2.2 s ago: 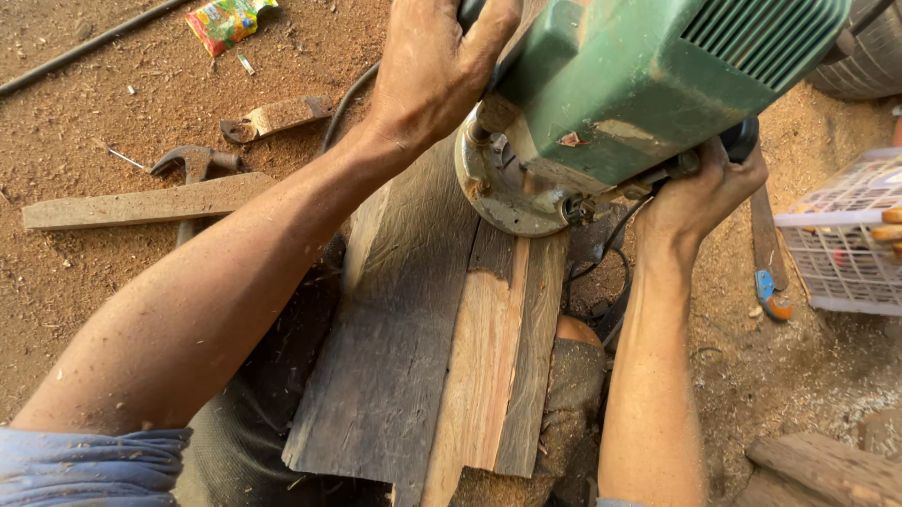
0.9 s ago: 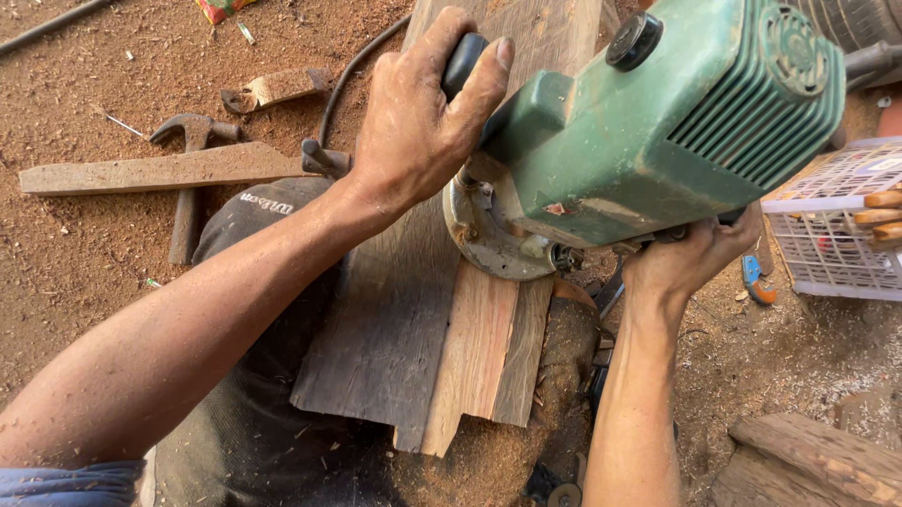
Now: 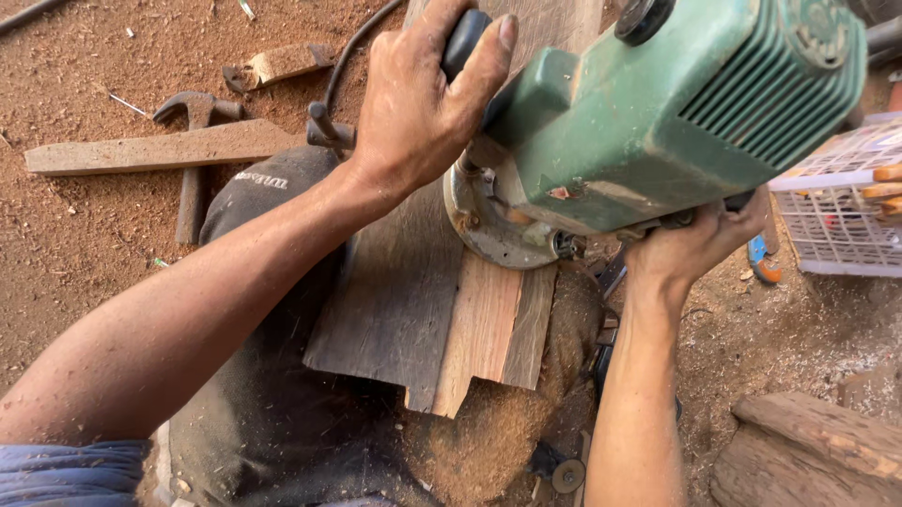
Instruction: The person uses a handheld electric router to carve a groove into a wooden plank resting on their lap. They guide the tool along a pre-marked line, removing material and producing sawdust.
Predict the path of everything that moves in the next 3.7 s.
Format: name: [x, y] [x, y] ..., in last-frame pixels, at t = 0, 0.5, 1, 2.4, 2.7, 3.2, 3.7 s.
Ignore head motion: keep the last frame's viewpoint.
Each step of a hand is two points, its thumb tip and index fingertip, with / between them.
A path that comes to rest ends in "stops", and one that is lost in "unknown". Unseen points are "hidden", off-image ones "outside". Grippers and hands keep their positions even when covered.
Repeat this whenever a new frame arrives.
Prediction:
left hand: [504, 27]/[485, 44] [496, 17]/[484, 24] [496, 5]/[479, 4] [480, 22]/[477, 27] [485, 15]/[468, 30] [494, 17]/[464, 40] [501, 17]/[473, 36]
right hand: [702, 188]/[732, 168] [708, 166]/[719, 157] [702, 147]/[710, 142] [693, 148]/[696, 154] [692, 145]/[691, 151] [708, 164]/[720, 151] [711, 184]/[729, 171]

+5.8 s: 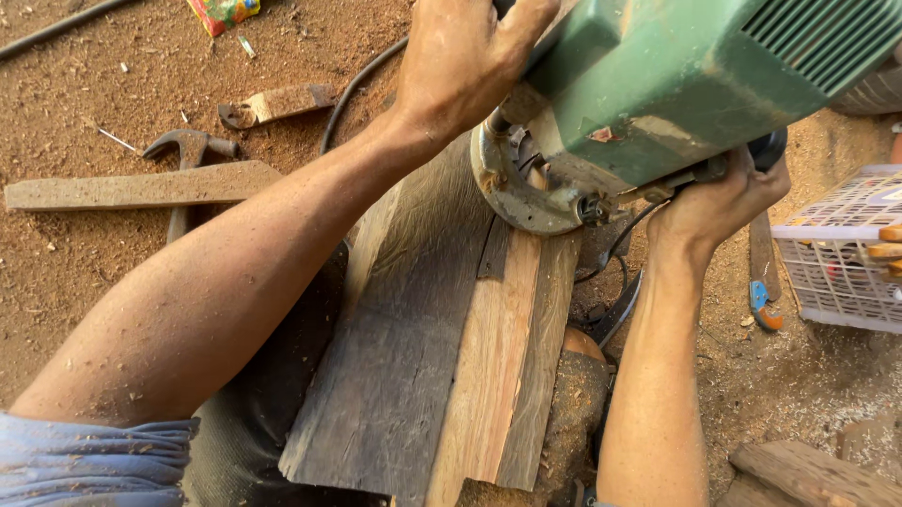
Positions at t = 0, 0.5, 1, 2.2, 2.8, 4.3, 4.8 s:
green electric router: [660, 87] [656, 88] [659, 91] [649, 100] [649, 114] [668, 93] [672, 88]
left hand: outside outside outside outside/[518, 15] outside/[529, 20] unknown
right hand: [724, 138]/[723, 130] [715, 134]/[719, 133] [715, 137]/[718, 137] [706, 147]/[707, 143] [709, 164]/[707, 162] [729, 136]/[738, 131] [740, 135]/[744, 131]

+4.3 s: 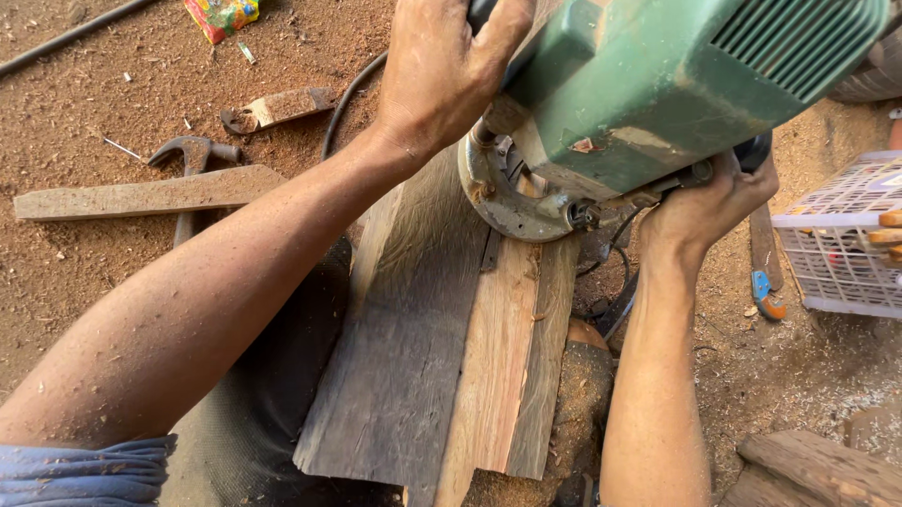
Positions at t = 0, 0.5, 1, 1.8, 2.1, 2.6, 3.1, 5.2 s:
right hand: [711, 139]/[720, 133] [722, 137]/[727, 133] [725, 137]/[719, 135] [728, 140]/[735, 129] [730, 143]/[744, 128] [728, 139]/[745, 133] [726, 139]/[741, 133] [724, 133]/[742, 125]

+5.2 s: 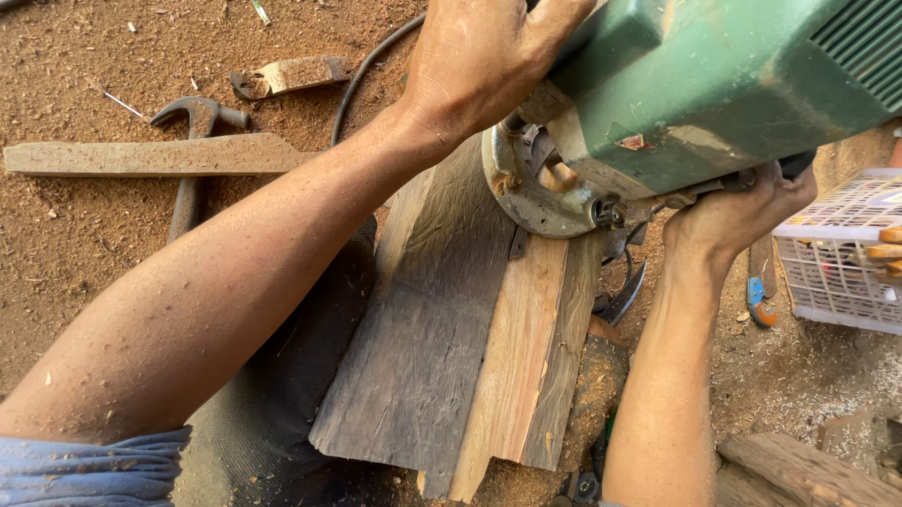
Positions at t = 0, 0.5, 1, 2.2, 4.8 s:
green electric router: [693, 87] [689, 96] [686, 104] [694, 118] [685, 106]
right hand: [769, 146]/[787, 139] [765, 147]/[776, 137] [761, 149]/[779, 143] [766, 172]/[778, 158] [761, 148]/[772, 142]

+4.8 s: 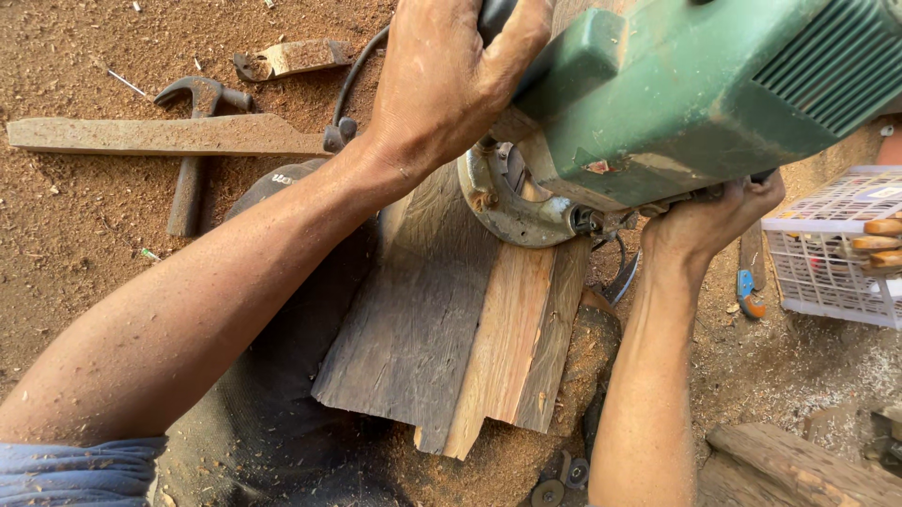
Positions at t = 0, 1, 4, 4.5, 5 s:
green electric router: [665, 110] [666, 117] [650, 122] stops
right hand: [739, 154]/[752, 147] [737, 170]/[750, 166] [741, 181]/[759, 164] [745, 178]/[759, 161] [745, 177]/[769, 161]

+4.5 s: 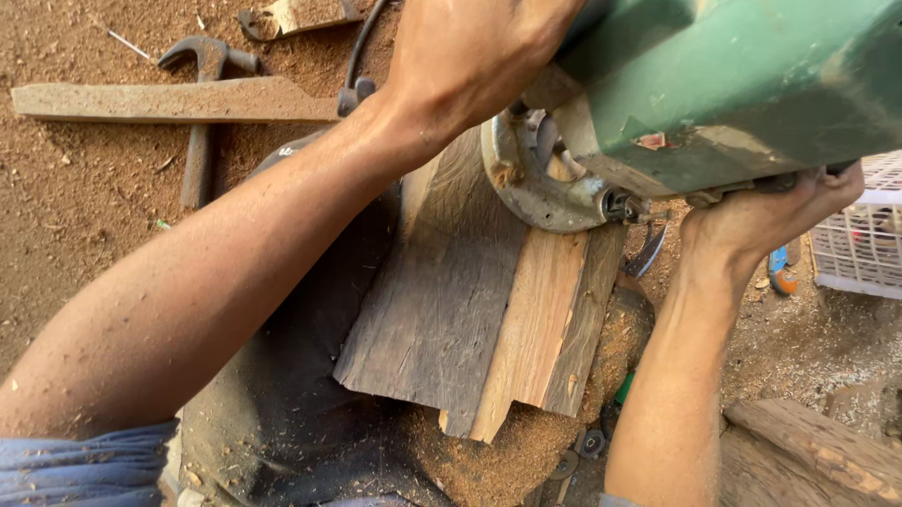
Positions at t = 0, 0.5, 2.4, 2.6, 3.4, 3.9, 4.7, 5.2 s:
green electric router: [708, 85] [716, 88] [737, 69] [740, 78] [726, 87] [735, 83] [733, 97] [723, 108]
right hand: [811, 155]/[827, 134] [813, 153]/[841, 135] [820, 125]/[837, 119] [823, 127]/[842, 122] [809, 124]/[801, 130] [808, 134]/[797, 145] [807, 157]/[816, 164] [805, 184]/[841, 178]

